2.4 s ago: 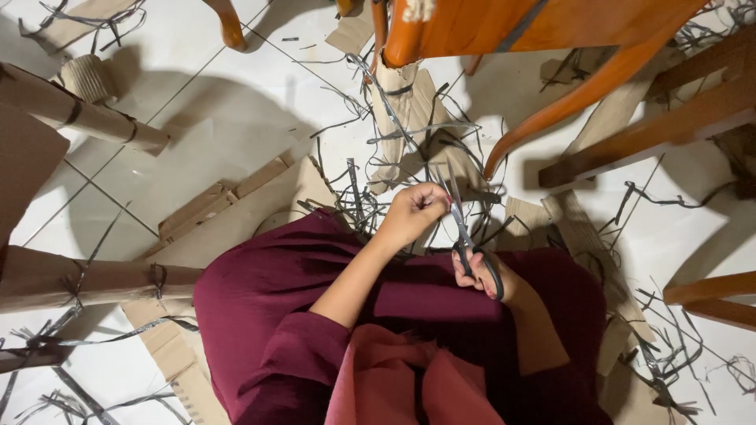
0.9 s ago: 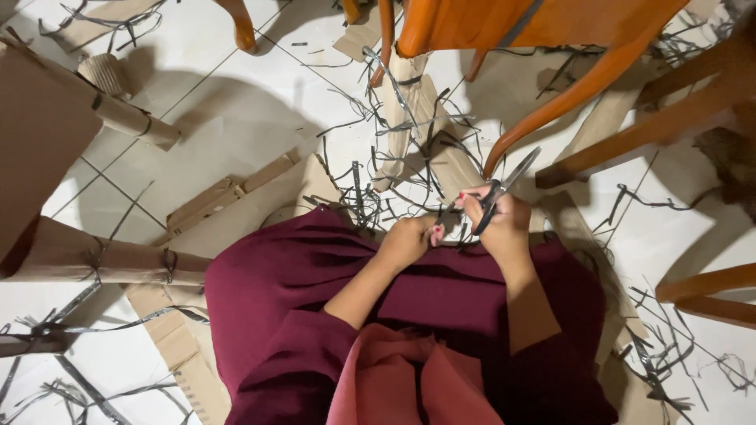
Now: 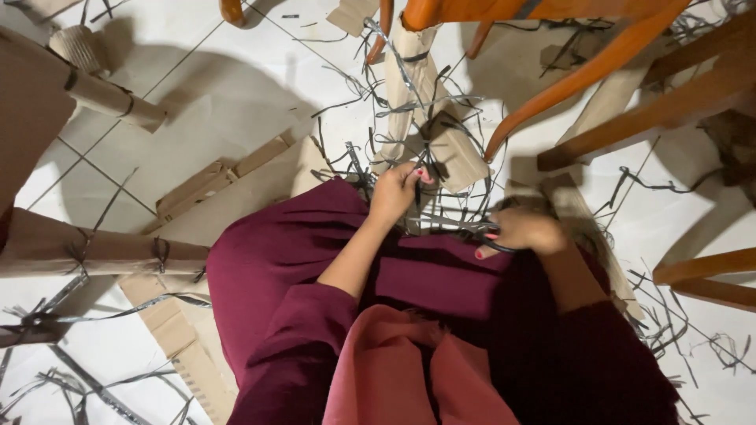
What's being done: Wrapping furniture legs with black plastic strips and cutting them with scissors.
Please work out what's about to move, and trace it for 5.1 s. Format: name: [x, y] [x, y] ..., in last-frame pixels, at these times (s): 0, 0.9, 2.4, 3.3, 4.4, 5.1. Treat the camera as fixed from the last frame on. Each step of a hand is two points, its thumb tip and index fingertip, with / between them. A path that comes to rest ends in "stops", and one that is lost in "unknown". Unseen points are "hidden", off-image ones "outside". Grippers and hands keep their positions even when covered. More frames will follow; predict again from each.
black-handled scissors: [469, 227] [500, 226] [479, 260] [478, 264] [511, 196] [381, 185]
black plastic strip: [418, 189] [453, 169] [431, 171] [434, 176] [459, 189] [440, 222]
left hand: [422, 172]/[425, 176] [457, 143]/[465, 162] [431, 137]/[443, 148] [442, 139]/[454, 159] [457, 192]/[458, 185] [439, 224]/[439, 224]
right hand: [478, 258]/[496, 240] [493, 240]/[517, 227] [462, 261]/[490, 251] [456, 271]/[482, 252] [500, 228]/[512, 224] [412, 232]/[405, 227]

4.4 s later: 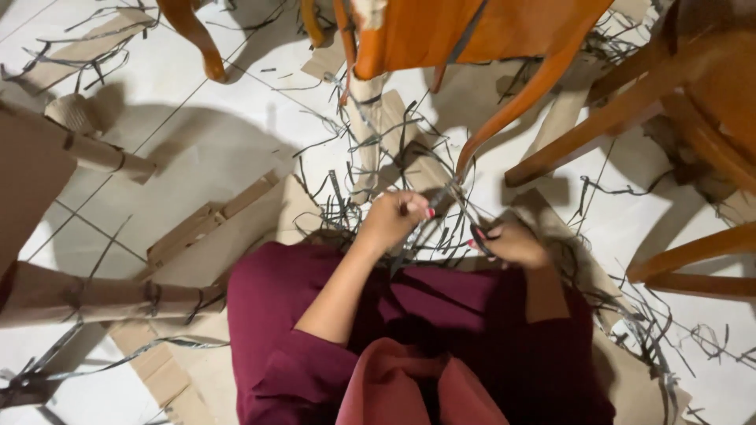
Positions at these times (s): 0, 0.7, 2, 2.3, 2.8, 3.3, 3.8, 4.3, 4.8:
black-handled scissors: [470, 216] [350, 216] stops
black plastic strip: [428, 213] [414, 245] [421, 229] [428, 227] [428, 231] [429, 228] stops
left hand: [425, 216]/[426, 208] [413, 246]/[414, 246] [424, 202]/[422, 196] [432, 211]/[431, 204] [434, 217]/[433, 210] stops
right hand: [477, 245]/[490, 239] [395, 255]/[388, 251] [423, 221]/[426, 217] [437, 211]/[441, 199] [443, 213]/[446, 206] [448, 209]/[446, 209] [445, 209]/[443, 209] stops

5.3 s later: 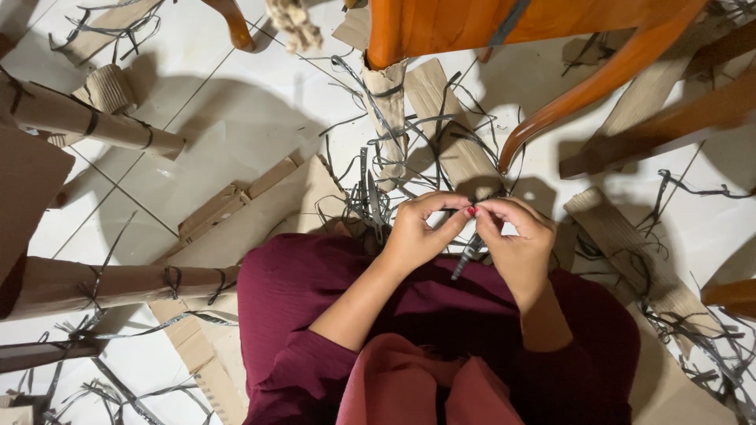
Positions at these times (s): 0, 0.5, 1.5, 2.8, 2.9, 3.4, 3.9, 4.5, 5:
black plastic strip: [472, 240] [470, 237] [469, 217] [466, 220] [466, 220] [467, 219] [469, 218] [461, 210] [464, 226]
left hand: [465, 213]/[467, 204] [467, 208]/[470, 202] [461, 206]/[468, 196] [479, 212]/[472, 193] [481, 217]/[474, 196] [473, 203]/[473, 197] [472, 202]/[472, 199] [482, 212]/[466, 183] [468, 197]/[472, 193]

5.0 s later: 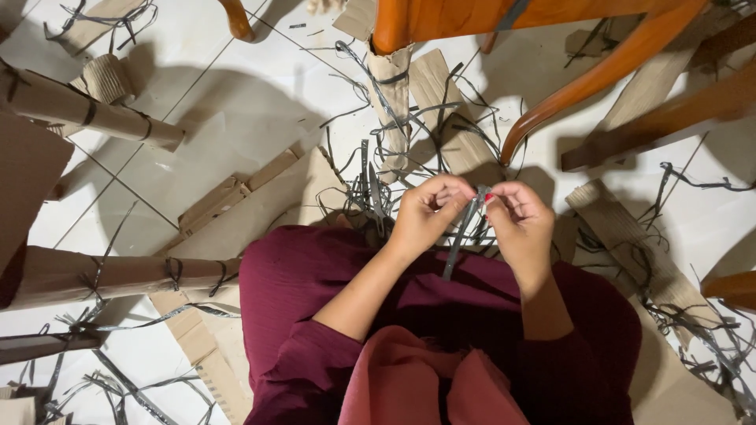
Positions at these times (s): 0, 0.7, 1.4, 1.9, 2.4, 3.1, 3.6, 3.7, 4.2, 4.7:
black plastic strip: [465, 222] [457, 223] [464, 221] [474, 222] [468, 220] [479, 219] [479, 221] [479, 221] [482, 211] [487, 214]
left hand: [470, 193]/[474, 189] [463, 193]/[480, 185] [471, 190]/[481, 184] [470, 203]/[475, 193] [465, 206]/[472, 193] [470, 201]/[474, 186] [480, 211]/[477, 194] [480, 209]/[476, 190] [473, 206]/[483, 195] [486, 211]/[476, 181]
right hand: [490, 201]/[487, 194] [475, 201]/[484, 197] [482, 201]/[478, 197] [486, 199]/[483, 192] [482, 200]/[483, 193] [493, 195]/[488, 195] [492, 197]/[488, 196] [493, 197]/[489, 196] [500, 195]/[495, 197] [497, 202]/[497, 202]

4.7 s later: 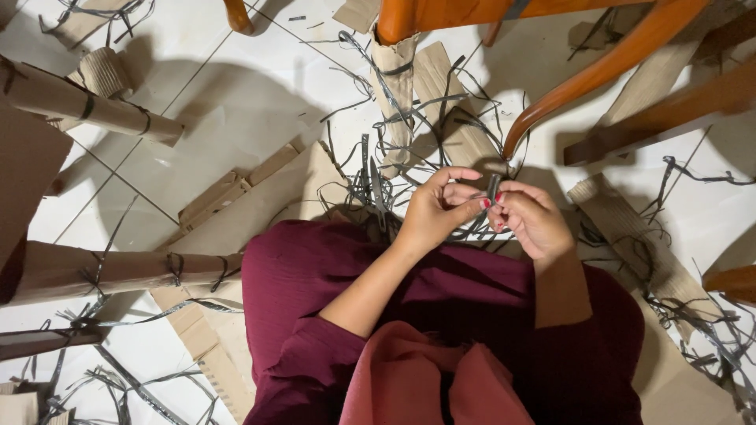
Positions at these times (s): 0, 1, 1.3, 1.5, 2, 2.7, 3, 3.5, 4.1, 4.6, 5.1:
black plastic strip: [488, 209] [486, 222] [480, 217] [476, 213] [480, 204] [470, 191] [455, 198] [442, 188] [467, 196] [477, 200] [481, 209]
left hand: [487, 206]/[476, 176] [484, 207]/[487, 195] [473, 190]/[473, 181] [472, 191]/[469, 180] [470, 192]/[469, 173] [463, 182]/[452, 163] [454, 174]/[440, 154] [433, 168]/[424, 141] [465, 200]/[458, 166] [473, 200]/[472, 167] [475, 202]/[473, 162]
right hand: [498, 197]/[498, 196] [502, 195]/[493, 188] [494, 195]/[496, 186] [472, 210]/[482, 190] [491, 194]/[490, 187] [488, 188]/[492, 181] [465, 211]/[463, 207] [468, 226]/[474, 219] [483, 207]/[479, 200] [485, 205]/[480, 199] [483, 199]/[483, 192]

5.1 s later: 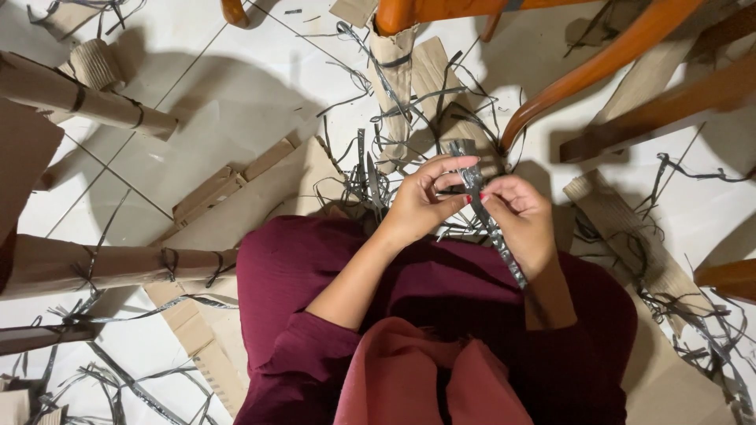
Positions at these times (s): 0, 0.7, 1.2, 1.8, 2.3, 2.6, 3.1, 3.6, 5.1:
black plastic strip: [480, 207] [479, 199] [477, 198] [476, 189] [477, 193] [462, 202] [467, 219] [465, 221] [390, 286]
left hand: [474, 200]/[472, 159] [470, 198]/[474, 159] [464, 194]/[474, 158] [458, 182]/[431, 137] [459, 180]/[440, 164] [471, 182]/[462, 164] [476, 200]/[460, 152] [473, 193]/[472, 188] [448, 267]/[453, 271]
right hand: [481, 196]/[482, 189] [483, 196]/[485, 184] [467, 202]/[477, 179] [474, 195]/[493, 178] [470, 195]/[488, 174] [455, 205]/[467, 185] [481, 191]/[486, 177] [479, 194]/[487, 189] [473, 189]/[476, 199]

